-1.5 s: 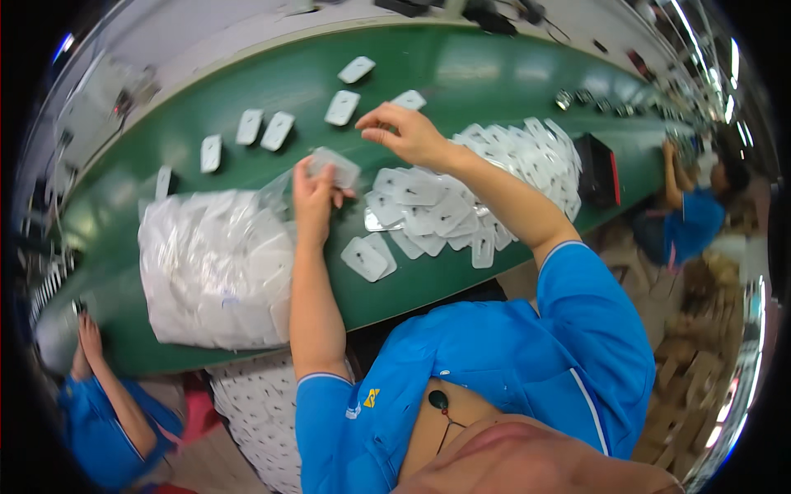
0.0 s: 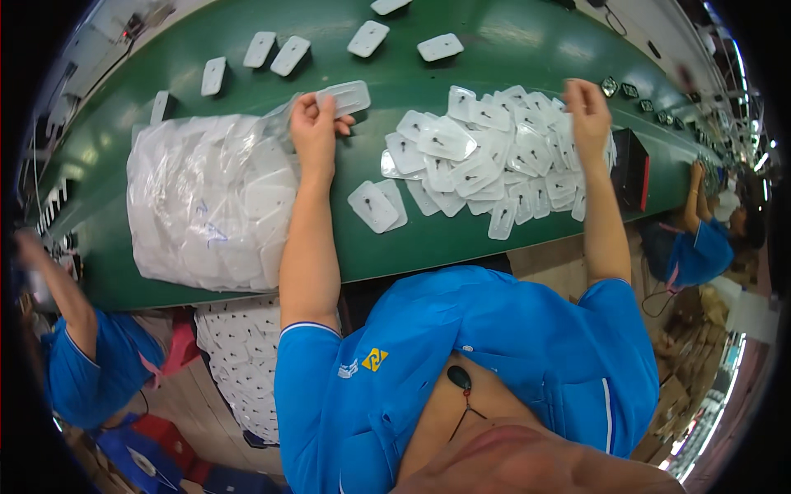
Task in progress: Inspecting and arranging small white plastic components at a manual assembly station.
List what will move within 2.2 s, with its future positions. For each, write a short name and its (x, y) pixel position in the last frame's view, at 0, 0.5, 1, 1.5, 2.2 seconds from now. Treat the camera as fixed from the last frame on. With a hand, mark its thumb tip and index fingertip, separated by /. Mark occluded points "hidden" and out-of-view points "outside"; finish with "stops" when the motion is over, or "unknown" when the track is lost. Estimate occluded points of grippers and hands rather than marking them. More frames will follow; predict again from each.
translucent white plastic plate: (344, 99) (366, 110) (358, 102) (361, 109) (370, 110)
left hand: (328, 101)/(323, 96) (357, 104)/(366, 88) (357, 103)/(364, 92) (358, 107)/(355, 99) (362, 108)/(365, 100)
right hand: (572, 90)/(568, 87) (374, 102)/(375, 107) (368, 92)/(369, 101) (368, 100)/(370, 96) (376, 94)/(377, 91)

